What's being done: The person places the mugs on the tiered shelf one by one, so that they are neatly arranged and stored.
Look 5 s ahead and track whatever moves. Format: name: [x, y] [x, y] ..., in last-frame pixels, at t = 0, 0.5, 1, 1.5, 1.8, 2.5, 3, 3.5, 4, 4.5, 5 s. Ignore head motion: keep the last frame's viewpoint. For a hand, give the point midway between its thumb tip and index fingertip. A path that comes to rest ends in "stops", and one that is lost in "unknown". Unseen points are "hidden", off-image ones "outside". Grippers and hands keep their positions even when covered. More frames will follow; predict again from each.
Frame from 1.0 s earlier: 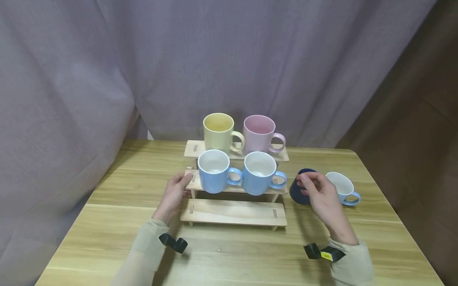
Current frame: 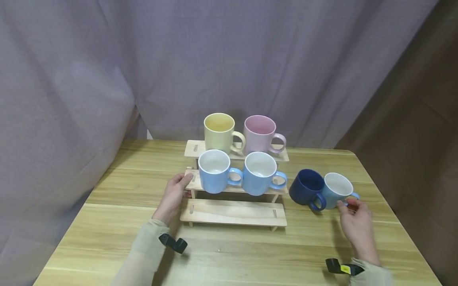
dark blue mug: [307, 187] [307, 187] [309, 187] [309, 188] [311, 191] [322, 199] [320, 207] [291, 210] [240, 214] [219, 211] [216, 209]
right hand: [351, 201] [337, 199] [327, 196] [326, 196] [329, 198] [343, 206] [342, 214] [314, 215] [266, 218] [244, 214] [241, 214]

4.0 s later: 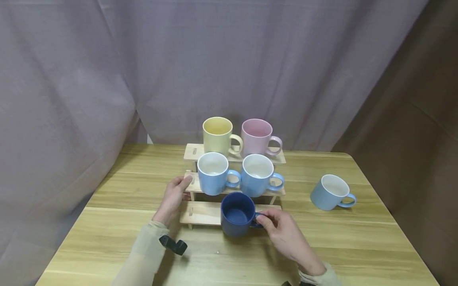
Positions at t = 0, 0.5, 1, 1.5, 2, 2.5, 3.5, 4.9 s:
dark blue mug: [238, 214] [217, 212] [215, 211] stops
right hand: [264, 219] [243, 215] [240, 215] [239, 211] [238, 214] [236, 216] [318, 194] [360, 196]

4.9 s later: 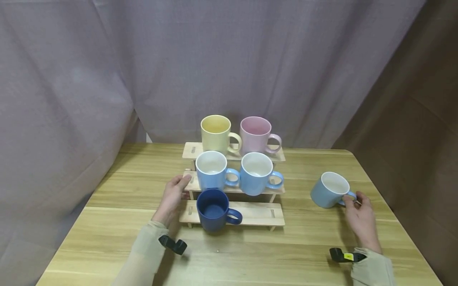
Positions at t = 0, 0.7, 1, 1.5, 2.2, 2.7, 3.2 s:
pale blue mug with white interior: [331, 190] [330, 192] [329, 194] [326, 195] [304, 205] [277, 210] hidden
right hand: [361, 194] [354, 201] [350, 206] [349, 205] [329, 210] [305, 211] unknown

